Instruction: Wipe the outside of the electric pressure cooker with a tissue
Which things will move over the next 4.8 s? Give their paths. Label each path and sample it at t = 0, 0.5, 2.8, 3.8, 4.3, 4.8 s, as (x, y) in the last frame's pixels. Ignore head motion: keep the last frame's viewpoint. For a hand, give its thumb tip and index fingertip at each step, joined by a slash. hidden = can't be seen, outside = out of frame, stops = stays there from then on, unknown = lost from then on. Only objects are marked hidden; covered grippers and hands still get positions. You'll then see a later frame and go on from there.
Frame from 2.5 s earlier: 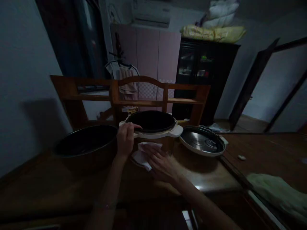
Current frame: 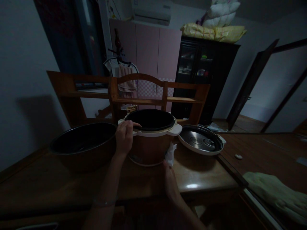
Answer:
white tissue: (170, 154) (170, 156) (169, 156) (178, 151) (182, 148) hidden
right hand: (161, 167)/(164, 151) (168, 167)/(171, 153) (166, 162)/(162, 156) unknown

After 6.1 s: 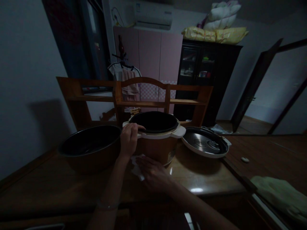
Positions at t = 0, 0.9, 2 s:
white tissue: (138, 167) (163, 168) (165, 152)
right hand: (141, 180)/(136, 166) (170, 182)/(160, 170) (168, 165)/(165, 150)

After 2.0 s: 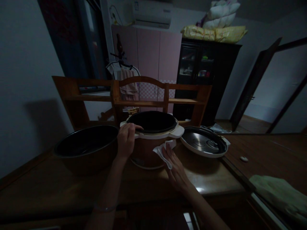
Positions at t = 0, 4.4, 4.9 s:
white tissue: (164, 152) hidden (174, 162)

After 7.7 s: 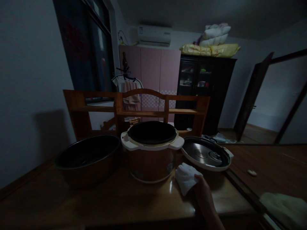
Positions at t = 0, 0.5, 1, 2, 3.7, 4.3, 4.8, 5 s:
white tissue: hidden (187, 179) (187, 179) (188, 178) (178, 150) (175, 155) stops

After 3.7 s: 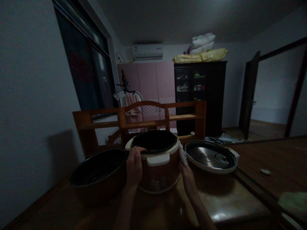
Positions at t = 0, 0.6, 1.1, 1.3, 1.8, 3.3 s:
white tissue: (183, 155) (181, 161) (182, 157) (181, 159) (179, 160) (179, 157)
right hand: (181, 161)/(179, 155) (179, 168)/(178, 160) (180, 162)/(179, 153) (180, 168)/(180, 156) (179, 168)/(179, 155) (178, 160)/(180, 149)

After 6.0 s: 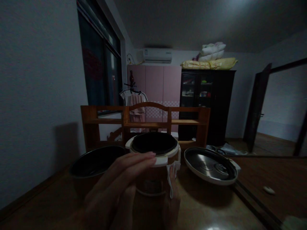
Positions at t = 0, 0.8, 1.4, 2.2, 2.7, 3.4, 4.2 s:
white tissue: (173, 176) (175, 174) (181, 162) (177, 172) (170, 175) (156, 182) (138, 185)
left hand: (134, 178)/(149, 164) (134, 152)/(143, 150) (132, 152)/(143, 150) (130, 148)/(142, 151) stops
right hand: (166, 184)/(169, 169) (171, 180)/(173, 169) (179, 165)/(178, 160) (173, 180)/(171, 172) (167, 186)/(166, 170) (156, 197)/(155, 175) (144, 199)/(136, 178)

